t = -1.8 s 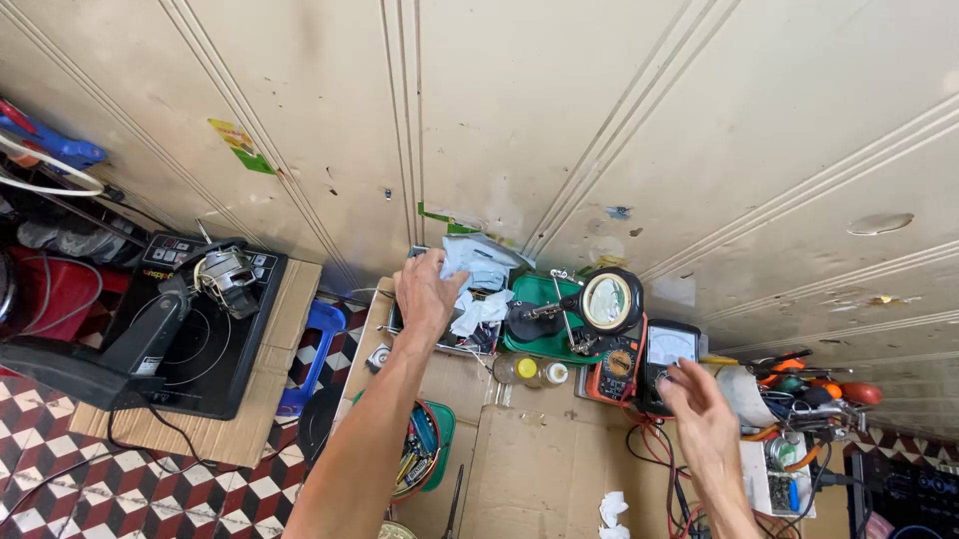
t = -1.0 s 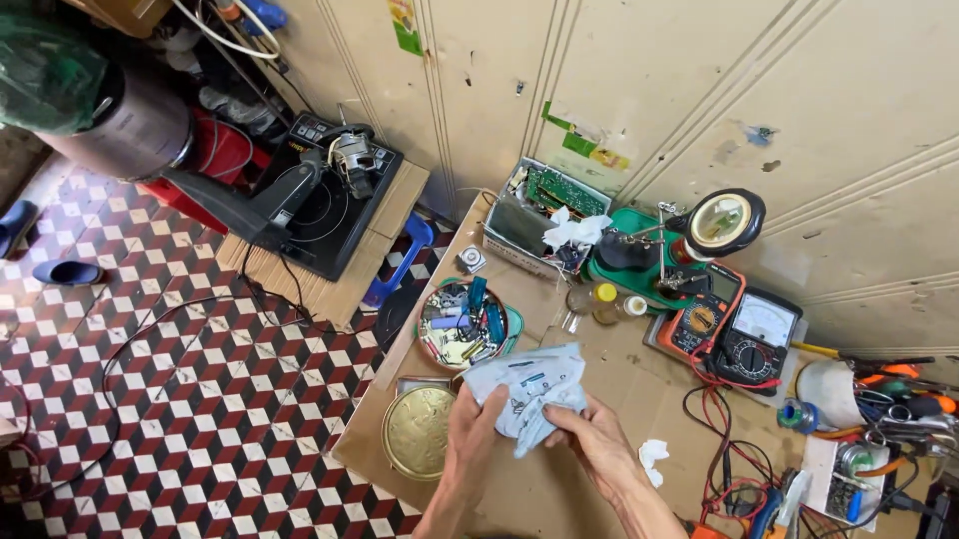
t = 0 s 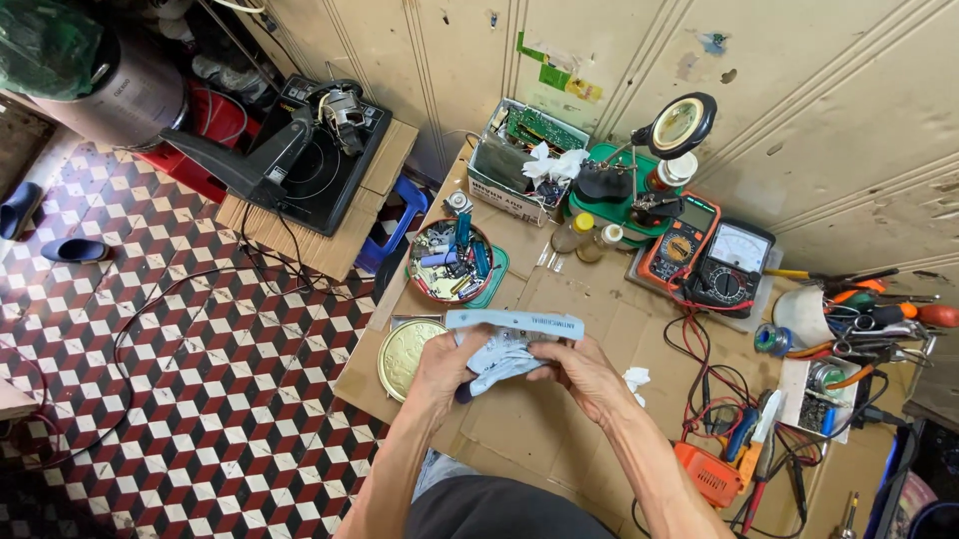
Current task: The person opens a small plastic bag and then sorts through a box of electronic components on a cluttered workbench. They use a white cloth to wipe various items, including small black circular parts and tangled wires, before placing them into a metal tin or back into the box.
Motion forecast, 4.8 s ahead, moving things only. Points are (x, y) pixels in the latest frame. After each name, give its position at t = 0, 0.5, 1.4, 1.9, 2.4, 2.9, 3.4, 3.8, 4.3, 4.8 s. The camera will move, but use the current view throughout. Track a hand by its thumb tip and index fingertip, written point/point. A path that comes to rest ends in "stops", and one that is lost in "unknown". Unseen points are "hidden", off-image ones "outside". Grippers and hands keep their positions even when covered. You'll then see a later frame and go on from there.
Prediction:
light blue plastic mask bag: (511, 344) (511, 328) (499, 302) (543, 301) (593, 339) (610, 363) (594, 375) (616, 408) (612, 410) (586, 391)
left hand: (484, 334)/(489, 333) (475, 312)/(500, 318) (470, 296)/(480, 292) (522, 316)/(526, 289) (561, 356)/(568, 342) (538, 351)/(556, 351) (559, 361)/(560, 350) (605, 412)/(605, 397) (597, 409)/(609, 408) (566, 378)/(558, 379)
right hand: (534, 346)/(531, 331) (533, 337)/(524, 328) (525, 294)/(517, 287) (566, 307)/(563, 306) (628, 358)/(635, 341) (676, 398)/(659, 378) (653, 402)/(634, 393) (622, 408)/(604, 408) (616, 412)/(602, 421) (593, 401)/(604, 426)

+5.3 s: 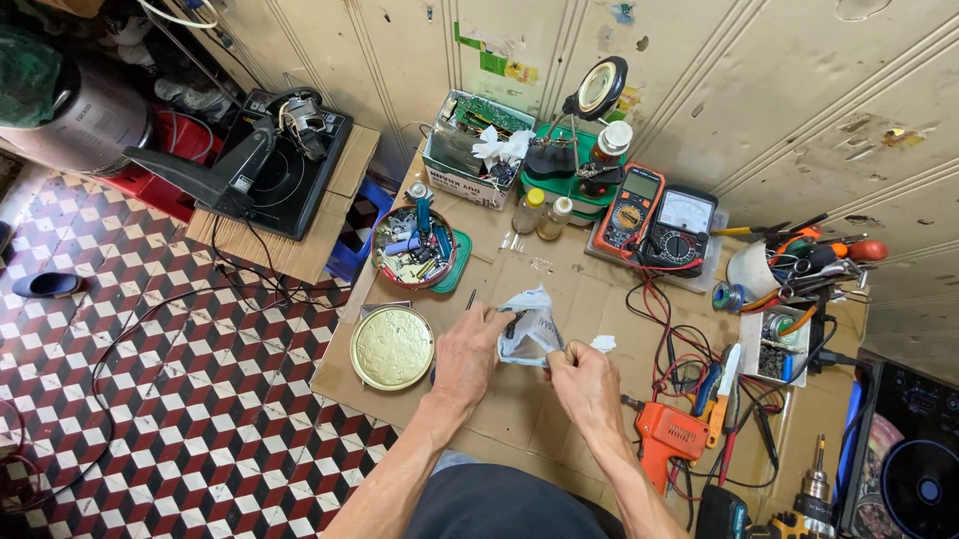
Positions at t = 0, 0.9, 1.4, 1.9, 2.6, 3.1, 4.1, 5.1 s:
light blue plastic mask bag: (527, 329) (523, 330) (478, 271) (427, 229) (436, 227) (440, 245) (456, 250) (458, 313)
left hand: (493, 334)/(508, 315) (496, 351)/(505, 311) (463, 304)/(458, 270) (403, 263)/(403, 256) (409, 267)/(404, 254) (417, 250)/(420, 253) (434, 257)/(453, 260) (475, 277)/(482, 268)
right hand: (557, 355)/(561, 377) (552, 352)/(563, 373) (533, 274)/(519, 282) (438, 228)/(453, 226) (437, 240)/(454, 252) (473, 252)/(477, 252) (481, 312)/(473, 323) (505, 313)/(507, 305)

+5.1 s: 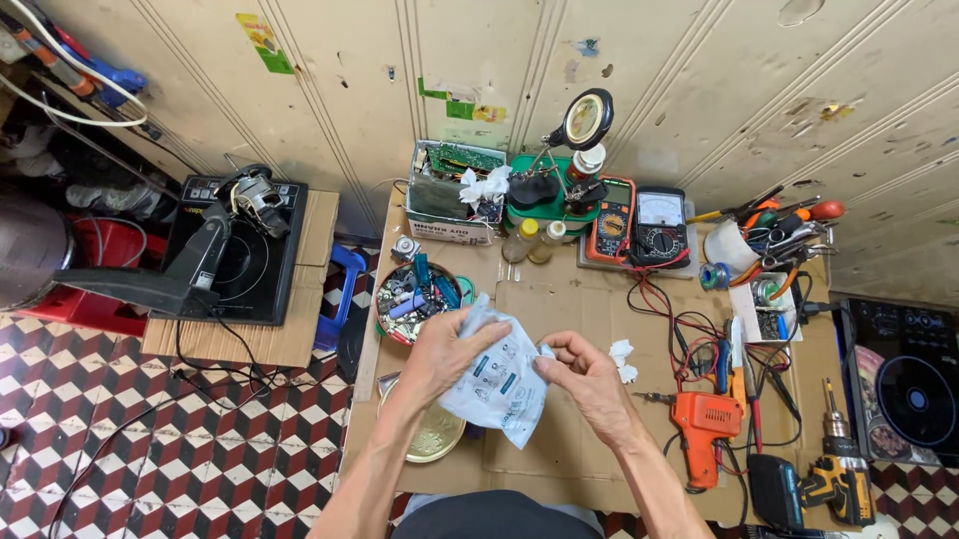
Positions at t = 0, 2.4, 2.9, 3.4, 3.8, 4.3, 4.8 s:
light blue plastic mask bag: (496, 374) hidden hidden (536, 408) (563, 408) (671, 366) (677, 305)
small cardboard box of electronic components: (457, 193) (457, 193) (454, 183) (433, 166) (437, 146) (555, 349) (551, 404)
green and brown circuit board: (465, 159) (465, 159) (465, 159) (440, 137) (448, 106) (576, 320) (572, 385)
dark grey-green rectangular sheet: (436, 198) (436, 198) (436, 198) (407, 177) (392, 157) (507, 353) (509, 405)
bunch of crumpled white tissue: (484, 186) (484, 186) (484, 186) (457, 168) (456, 165) (567, 378) (557, 442)
left hand: (509, 336)/(506, 321) (468, 224)/(452, 236) (450, 217)/(455, 214) (429, 204)/(435, 198) (420, 208)/(431, 201) (522, 391)/(522, 377) (517, 437)/(509, 425)

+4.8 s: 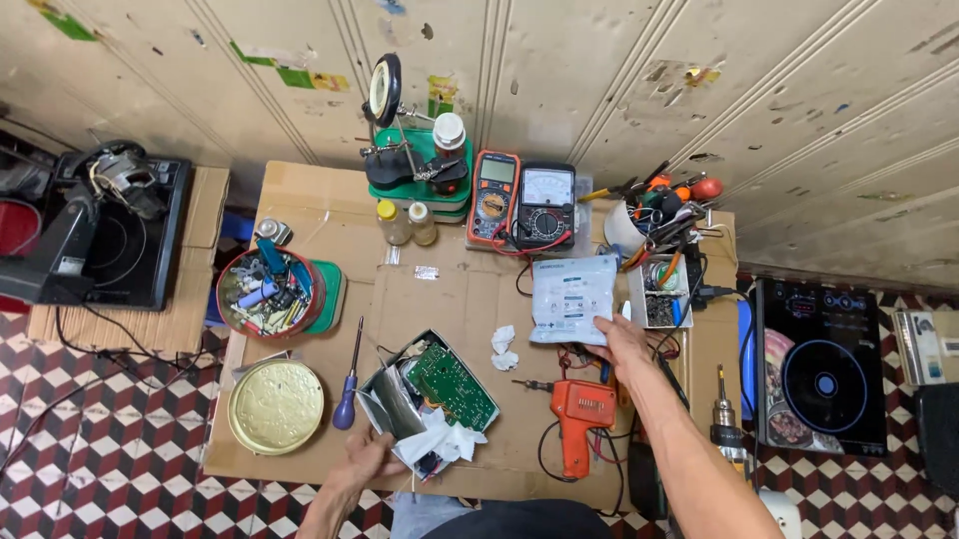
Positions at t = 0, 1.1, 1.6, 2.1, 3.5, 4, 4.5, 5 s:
light blue plastic mask bag: (574, 298) (551, 307) stops
small cardboard box of electronic components: (427, 404) (397, 392) stops
green and brown circuit board: (450, 385) (415, 365) (440, 376) (579, 303) (562, 297) stops
dark grey-green rectangular sheet: (390, 404) (358, 392) (358, 392) (358, 392) (345, 383) (380, 396) (480, 362) (437, 348)
bunch of crumpled white tissue: (439, 442) (407, 432) (407, 432) (407, 432) (466, 424) (437, 457) (524, 404) (488, 369)
left hand: (391, 438)/(392, 424) (402, 445)/(381, 422) (365, 449)/(368, 431) (366, 462)/(374, 433) (345, 408)/(339, 396) (389, 428)/(398, 426) (408, 372)/(387, 339) (399, 370)/(387, 349)
right hand: (599, 318)/(595, 312) (395, 388)/(436, 367) (436, 368)/(439, 332) (599, 289)/(601, 267) (453, 391)/(450, 396) (405, 419)/(406, 423) (505, 382)/(502, 371) (466, 362)/(471, 352)

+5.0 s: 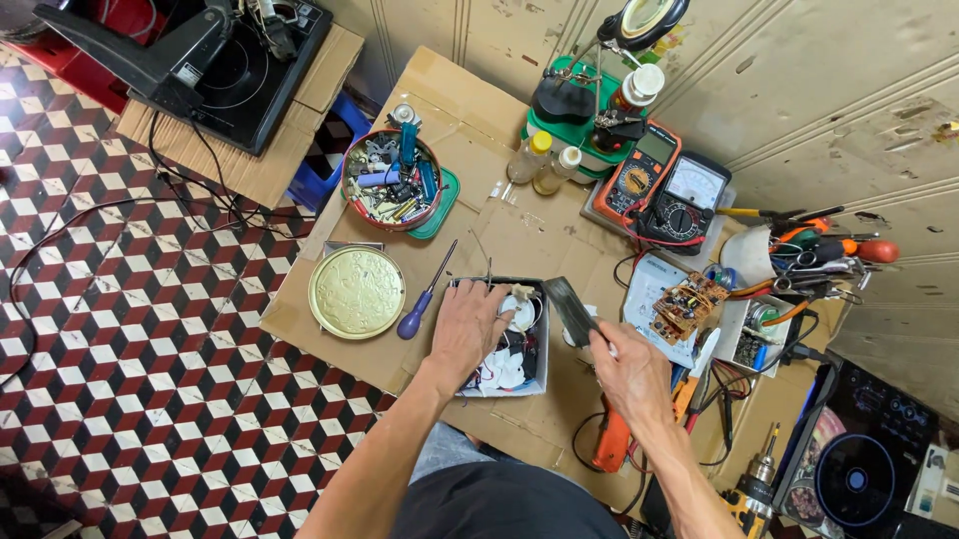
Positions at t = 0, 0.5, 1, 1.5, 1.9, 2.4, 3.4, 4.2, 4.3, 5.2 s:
bunch of crumpled white tissue: (611, 350) hidden hidden hidden hidden (494, 346) hidden (550, 375) (542, 387) (508, 374)
left hand: (510, 315)/(506, 290) (501, 317)/(511, 294) (514, 335)/(509, 297) (506, 349)/(503, 313) (511, 356)/(507, 330) (441, 335)/(442, 312) (467, 315)/(463, 300) (454, 335)/(454, 314) (458, 347)/(457, 313) (462, 337)/(464, 320)
right hand: (594, 336)/(596, 327) (595, 320)/(596, 313) (570, 312)/(565, 306) (547, 300)/(545, 296) (507, 304)/(507, 301) (511, 310)/(515, 312) (494, 363)/(497, 341) (557, 337)/(553, 338) (539, 356)/(544, 346) (525, 370)/(533, 361)

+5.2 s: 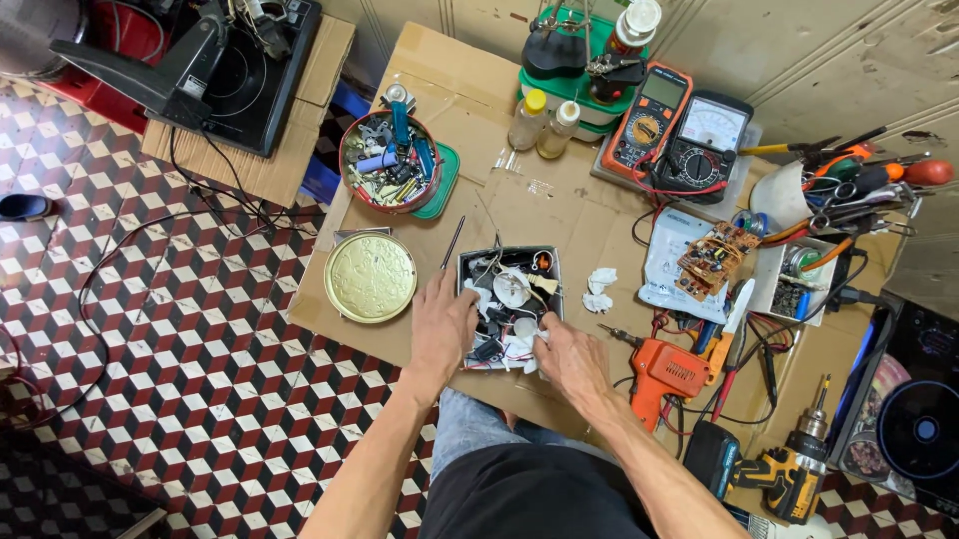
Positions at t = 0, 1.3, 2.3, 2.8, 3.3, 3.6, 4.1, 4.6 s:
bunch of crumpled white tissue: (523, 344) (543, 349) (562, 355) (537, 356) (568, 354) (599, 390) (621, 392) (631, 392)
left hand: (472, 311)/(474, 294) (441, 303)/(442, 294) (461, 305)/(472, 299) (498, 327)/(525, 322) (598, 390)/(571, 361) (610, 395)/(568, 337) (621, 389)/(612, 363) (484, 379)/(478, 361)
right hand: (539, 339)/(547, 329) (550, 306)/(539, 310) (589, 301)/(549, 317) (557, 308)/(515, 324) (609, 345)/(596, 347) (618, 356)/(604, 354) (631, 356)/(616, 349) (625, 351)/(619, 341)

